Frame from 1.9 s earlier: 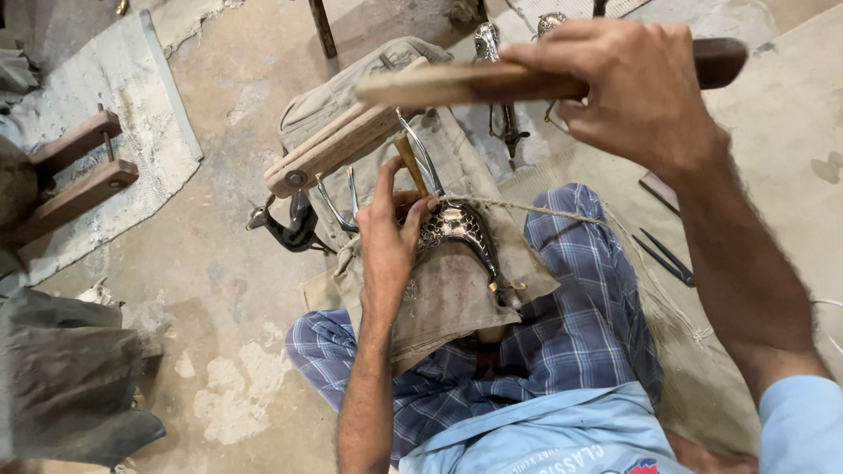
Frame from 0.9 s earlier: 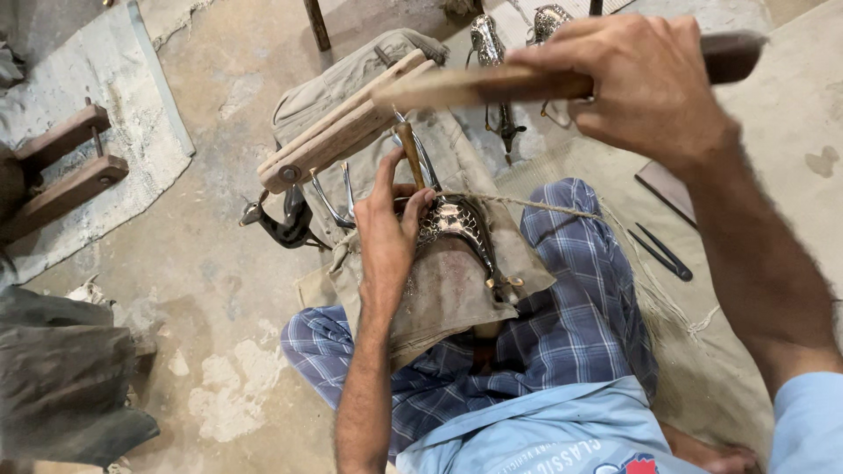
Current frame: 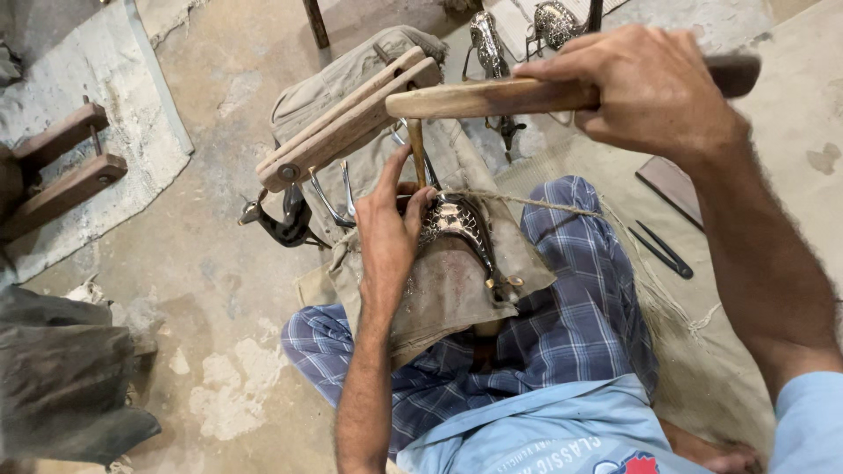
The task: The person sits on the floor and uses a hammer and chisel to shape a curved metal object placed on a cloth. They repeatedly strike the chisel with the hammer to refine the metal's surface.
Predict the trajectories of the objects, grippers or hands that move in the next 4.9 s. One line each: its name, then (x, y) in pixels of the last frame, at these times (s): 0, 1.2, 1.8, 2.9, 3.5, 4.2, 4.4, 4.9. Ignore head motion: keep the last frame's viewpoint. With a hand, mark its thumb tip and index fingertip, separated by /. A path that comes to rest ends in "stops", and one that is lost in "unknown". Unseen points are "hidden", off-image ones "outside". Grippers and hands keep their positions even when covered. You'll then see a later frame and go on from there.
flat wooden mallet stick: (574, 92) (611, 104) (589, 175) (583, 158) (566, 191) (569, 201) stops
small brass-colored chisel: (419, 153) (394, 154) (463, 177) (463, 177) (463, 181) stops
left hand: (429, 191)/(408, 142) (413, 192)/(387, 146) (446, 214)/(459, 168) (444, 215)/(458, 169) (441, 215)/(463, 172) (443, 217)/(465, 178) stops
right hand: (582, 107)/(527, 75) (600, 168)/(606, 110) (576, 243)/(590, 218) (582, 216)/(585, 183) (584, 222)/(580, 195) (582, 240)/(583, 206) stops

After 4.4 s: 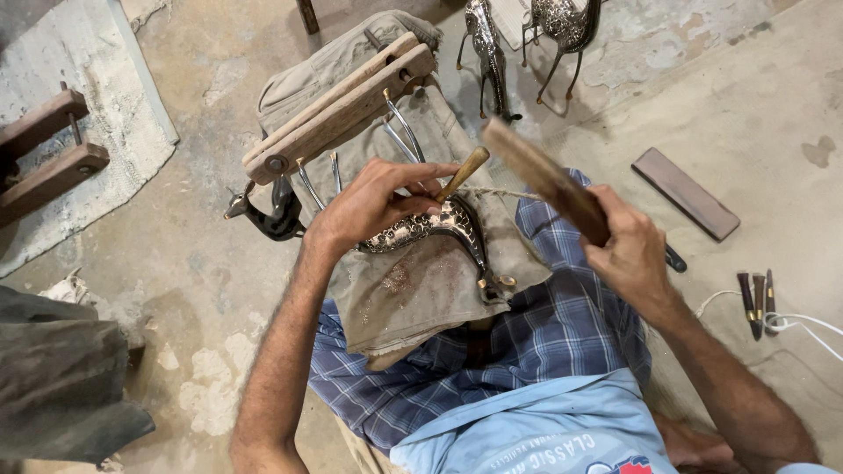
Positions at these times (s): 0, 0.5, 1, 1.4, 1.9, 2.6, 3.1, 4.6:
flat wooden mallet stick: (561, 192) (564, 188) (566, 189) (585, 200) (574, 219) (614, 160) (627, 195) (608, 147)
small brass-colored chisel: (462, 175) (463, 174) (465, 176) (473, 184) (476, 183) (469, 182) (476, 192) (458, 175)
right hand: (582, 235)/(583, 199) (578, 233)/(580, 195) (588, 237)/(591, 193) (582, 238)/(587, 205) (594, 256)/(598, 216) (580, 232)/(595, 213) (579, 232)/(595, 214) (616, 190)/(606, 128)

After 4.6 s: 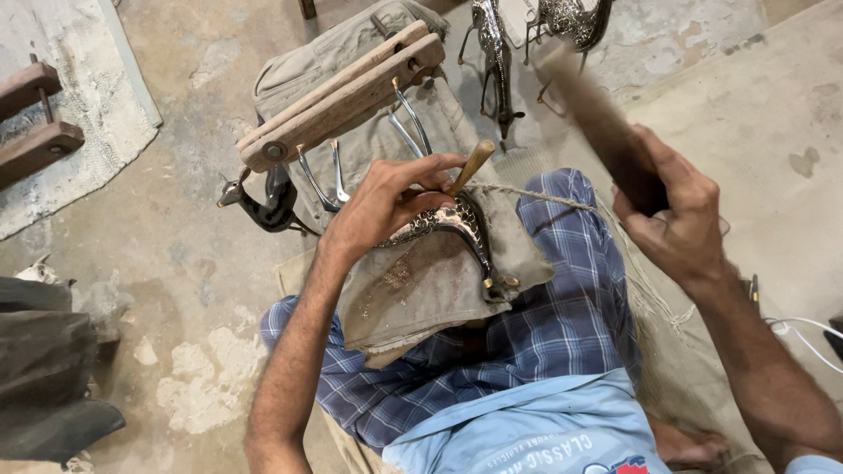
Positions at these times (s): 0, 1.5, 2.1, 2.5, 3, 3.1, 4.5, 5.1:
flat wooden mallet stick: (619, 147) (588, 188) (610, 184) (596, 181) (542, 111) (516, 95) (551, 72) (495, 65)
small brass-colored chisel: (470, 169) (477, 174) (477, 175) (423, 138) (379, 165) (376, 167) (368, 178) (372, 175)
left hand: (447, 203)/(465, 157) (451, 207)/(475, 165) (449, 208)/(472, 167) (417, 180)/(418, 134) (405, 193)/(369, 158) (404, 188)/(365, 154) (397, 192)/(355, 171) (400, 191)/(354, 166)
right hand: (622, 191)/(620, 128) (610, 210)/(617, 162) (610, 218)/(613, 162) (611, 228)/(614, 162) (575, 146)/(569, 81) (563, 119)/(547, 67) (482, 73)/(453, 59) (497, 53)/(456, 37)

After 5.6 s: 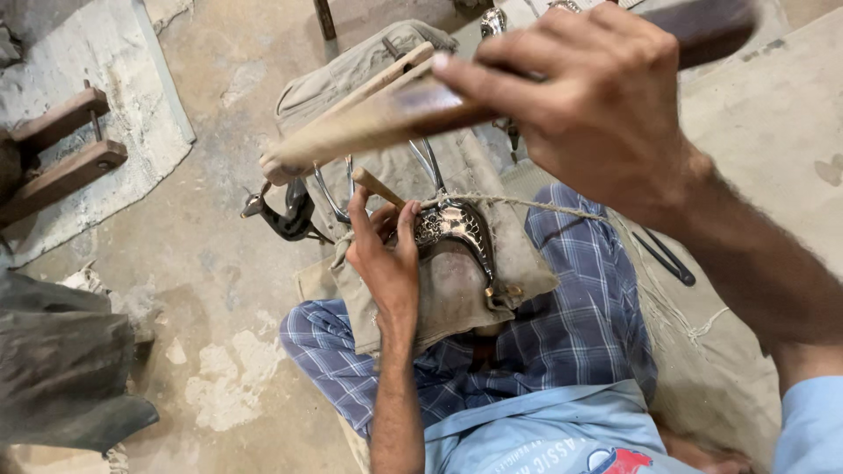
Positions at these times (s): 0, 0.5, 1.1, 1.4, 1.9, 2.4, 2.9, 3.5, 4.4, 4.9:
flat wooden mallet stick: (514, 90) (522, 107) (589, 110) (587, 154) (644, 175) (650, 171) (646, 167) (644, 159) (632, 162) (645, 174)
small brass-colored chisel: (381, 190) (329, 217) (470, 200) (490, 197) (490, 193) (491, 196) (494, 197) (493, 198) stops
left hand: (411, 203)/(365, 182) (370, 217)/(319, 207) (480, 233)/(460, 180) (489, 234)/(484, 185) stops
right hand: (498, 94)/(451, 69) (559, 138)/(542, 81) (541, 191)/(546, 148) (587, 198)/(588, 131) (642, 196)/(623, 143) (648, 193)/(626, 140) (646, 191)/(632, 142) (650, 187)/(643, 132) (640, 191)/(628, 140) (647, 197)/(624, 143)

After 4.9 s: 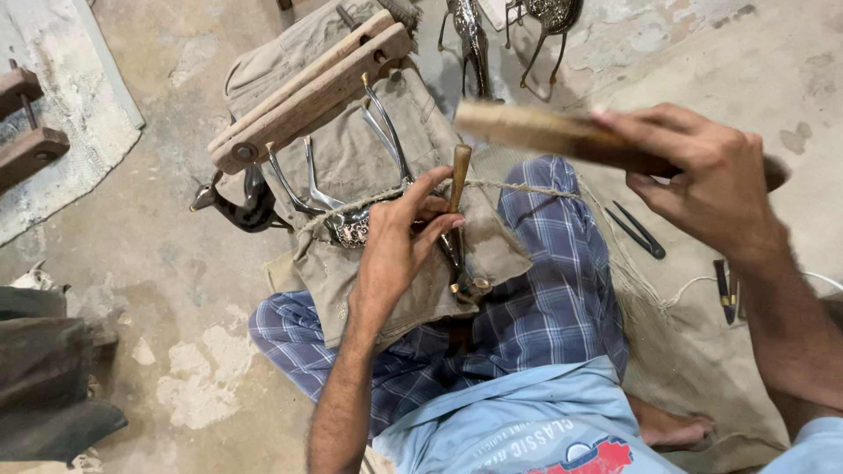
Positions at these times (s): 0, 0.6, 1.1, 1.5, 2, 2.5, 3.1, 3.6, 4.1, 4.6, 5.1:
flat wooden mallet stick: (622, 145) (612, 125) (618, 131) (636, 158) (634, 143) (607, 162) (617, 131) (613, 125) (617, 126) (619, 128) (624, 150)
right hand: (625, 169)/(600, 112) (624, 172)/(616, 110) (623, 174)/(620, 117) (639, 183)/(611, 129) (631, 158)/(609, 109) (605, 187)/(568, 142) (628, 158)/(605, 106) (624, 169)/(606, 113) (623, 171)/(617, 114) (628, 170)/(628, 112) (629, 171)/(626, 115)

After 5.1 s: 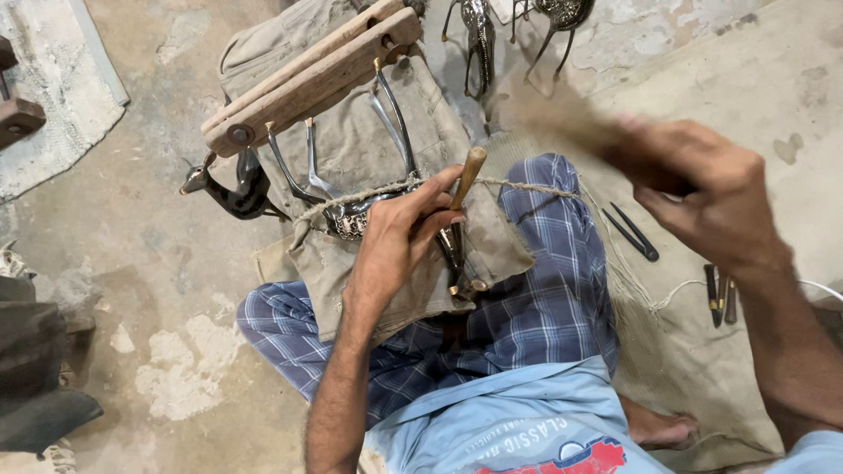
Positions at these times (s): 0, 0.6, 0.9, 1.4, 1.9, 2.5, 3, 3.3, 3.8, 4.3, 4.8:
flat wooden mallet stick: (627, 153) (633, 157) (599, 104) (624, 117) (605, 123) (600, 94) (595, 89) (582, 83) (580, 81) (571, 72) (548, 49)
small brass-colored chisel: (468, 179) (451, 183) (430, 182) (433, 187) (417, 185) (416, 187) (419, 186) (421, 184) (424, 180) (425, 178) (402, 183)
left hand: (459, 219)/(457, 164) (450, 213)/(443, 171) (444, 213)/(418, 170) (442, 214)/(422, 175) (440, 214)/(408, 175) (440, 211)/(404, 175) (440, 212)/(408, 174) (441, 213)/(412, 173) (438, 213)/(414, 172) (438, 211)/(412, 169) (432, 209)/(387, 177)
right hand: (630, 174)/(632, 118) (636, 175)/(611, 127) (614, 127)/(609, 66) (614, 124)/(549, 93) (586, 120)/(531, 107) (574, 97)/(514, 81) (581, 90)/(525, 70) (583, 92)/(534, 58) (599, 90)/(530, 51) (601, 89)/(540, 46) (580, 83)/(507, 56)

